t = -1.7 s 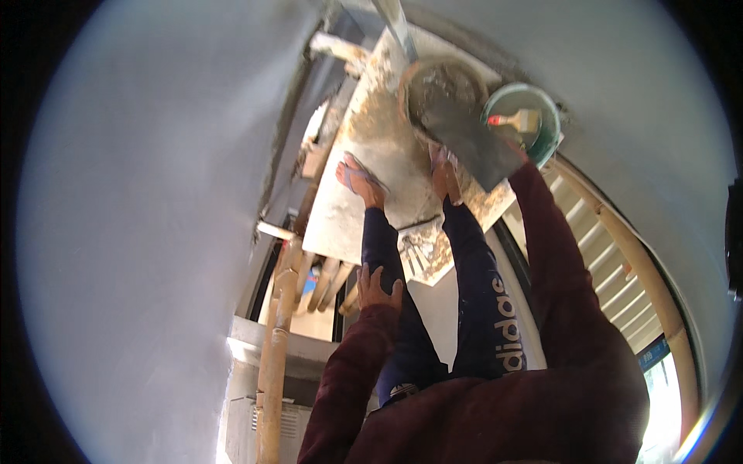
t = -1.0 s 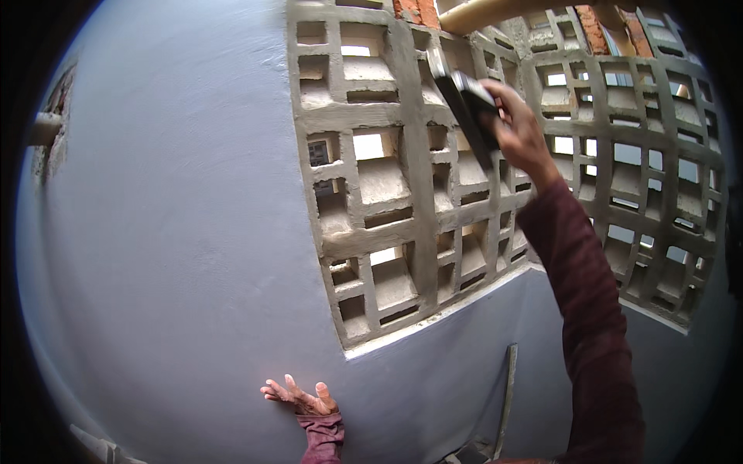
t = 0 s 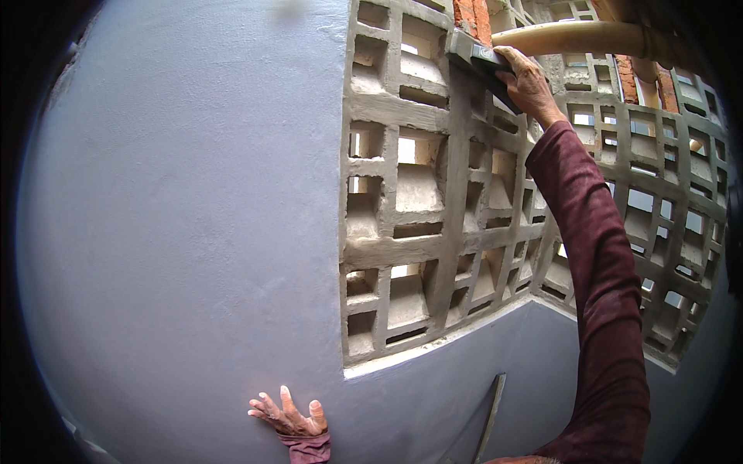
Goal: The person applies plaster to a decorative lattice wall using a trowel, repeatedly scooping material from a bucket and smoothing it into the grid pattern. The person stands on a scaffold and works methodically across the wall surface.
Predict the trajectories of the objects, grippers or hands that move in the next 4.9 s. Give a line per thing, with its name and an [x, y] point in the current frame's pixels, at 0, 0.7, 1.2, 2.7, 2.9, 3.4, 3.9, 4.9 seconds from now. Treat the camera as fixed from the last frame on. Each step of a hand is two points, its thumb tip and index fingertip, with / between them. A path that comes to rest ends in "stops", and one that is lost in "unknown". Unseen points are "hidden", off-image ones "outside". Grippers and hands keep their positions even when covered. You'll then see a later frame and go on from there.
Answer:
dark rectangular plastering trowel: [485, 67] [504, 64] [506, 78] [499, 87] [473, 87] [465, 86] [467, 89] [480, 62]
right hand: [502, 71]/[497, 50] [516, 66]/[511, 45] [520, 81]/[514, 59] [508, 78]/[510, 53] [477, 79]/[482, 55] [475, 69]/[475, 49] [475, 65]/[474, 45] [493, 30]/[489, 26]

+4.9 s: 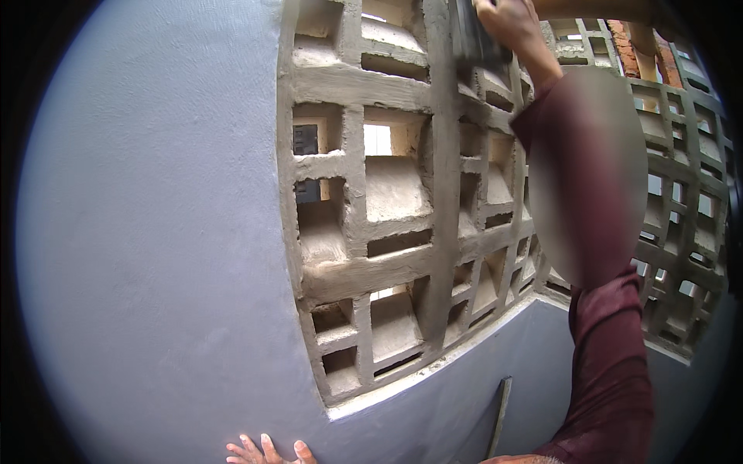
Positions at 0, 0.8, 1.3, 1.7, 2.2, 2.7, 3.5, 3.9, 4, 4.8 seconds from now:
dark rectangular plastering trowel: [474, 29] [486, 162] [460, 305] [484, 310] [379, 37] [405, 39] [398, 34] [386, 37] [388, 41] [393, 38]
left hand: [302, 443]/[261, 433] [303, 452]/[275, 429] [423, 440]/[433, 381] [507, 397]/[489, 337] [374, 36]/[348, 17] [401, 33]/[368, 9] [396, 24]/[365, 5] [380, 26]/[358, 11] [379, 26]/[357, 12] [383, 14]/[373, 9]
right hand: outside [536, 148]/[501, 127] [478, 285]/[442, 290] [483, 311]/[445, 298] [444, 463]/[431, 456] outside outside stops

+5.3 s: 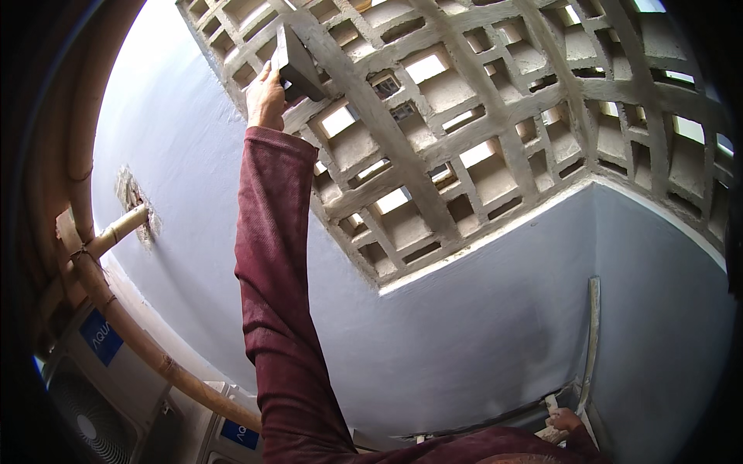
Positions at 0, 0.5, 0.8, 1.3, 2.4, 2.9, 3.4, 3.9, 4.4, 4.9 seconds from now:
dark rectangular plastering trowel: [300, 65] [300, 78] [293, 69] [297, 80] [298, 72] [382, 219] [513, 384] outside outside outside
left hand: [273, 70]/[279, 61] [281, 82]/[291, 79] [274, 72]/[284, 69] [280, 83]/[290, 81] [281, 73]/[290, 72] [371, 271]/[377, 242] [495, 396]/[513, 401] outside/[460, 461] outside outside/[471, 455]
right hand: [547, 423]/[550, 417] [548, 429]/[551, 423] [548, 421]/[552, 415] [549, 434]/[551, 432] [550, 427]/[554, 423] [525, 391]/[520, 389] [527, 394]/[511, 387] outside outside outside

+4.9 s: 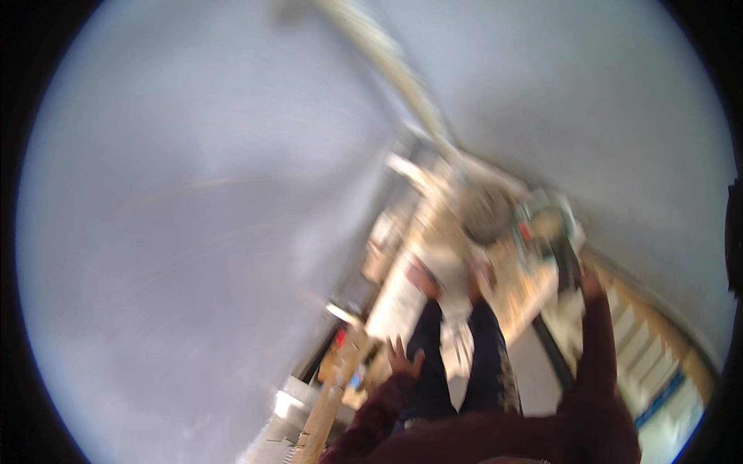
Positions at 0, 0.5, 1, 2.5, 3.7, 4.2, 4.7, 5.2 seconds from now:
left hand: [433, 355]/[409, 337] [158, 416]/[147, 433] [155, 401]/[140, 409] [154, 409]/[140, 420] [156, 412]/[142, 425] stops

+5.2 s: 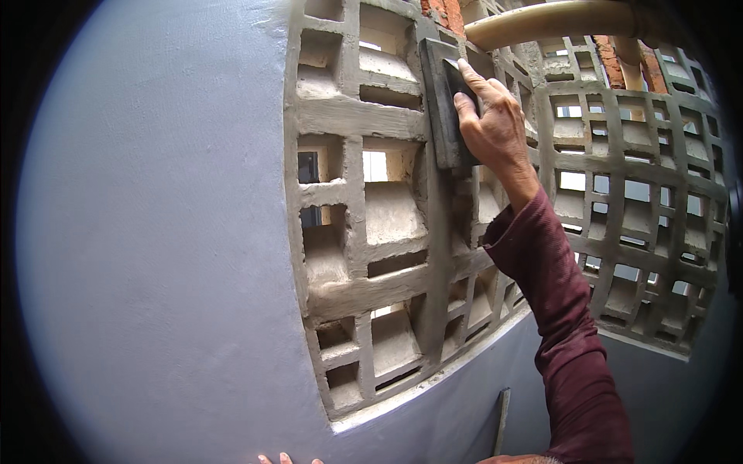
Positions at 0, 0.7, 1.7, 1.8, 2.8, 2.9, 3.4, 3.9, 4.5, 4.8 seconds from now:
dark rectangular plastering trowel: [448, 104] [465, 119] [505, 62] [503, 84] [415, 59] [412, 56] [413, 58] [406, 60] [415, 67] [418, 67]
left hand: [319, 461]/[281, 452] [324, 458]/[285, 446] outside/[284, 455] outside/[284, 456] [416, 53]/[392, 46] [408, 47]/[389, 39] [405, 40]/[396, 46] [401, 48]/[393, 47] [409, 47]/[401, 52] [411, 47]/[402, 62]
right hand: [470, 91]/[469, 62] [482, 111]/[480, 80] [532, 31]/[522, 12] [533, 60]/[521, 39] [440, 431]/[415, 425] [439, 456]/[422, 449] outside stops

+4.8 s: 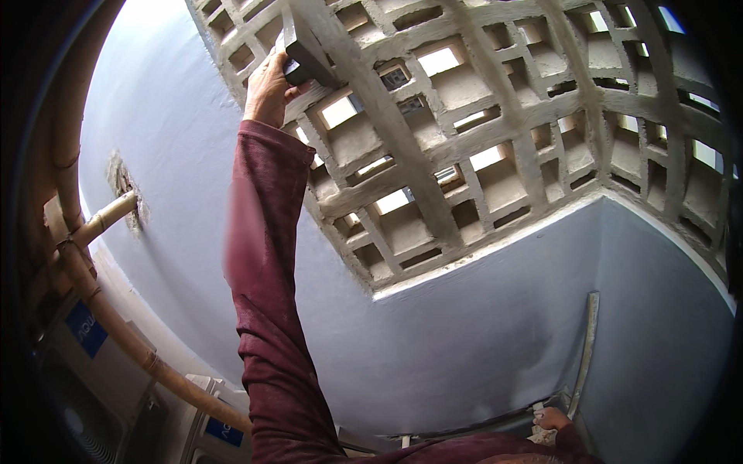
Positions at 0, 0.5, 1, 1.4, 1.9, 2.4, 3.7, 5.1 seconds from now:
dark rectangular plastering trowel: [305, 46] [308, 55] [309, 61] [311, 72] [310, 61] [301, 47] [304, 54] [369, 33]
left hand: [283, 50]/[296, 51] [285, 55]/[299, 60] [285, 61]/[301, 67] [288, 77]/[301, 77] [285, 61]/[301, 66] [281, 46]/[293, 49] [283, 53]/[296, 57] [380, 316]/[365, 302]
right hand: [534, 423]/[536, 414] [532, 423]/[535, 415] [531, 425]/[534, 416] [533, 427]/[536, 420] [534, 433]/[537, 425] [535, 435]/[539, 427] [535, 440]/[539, 434] [382, 19]/outside

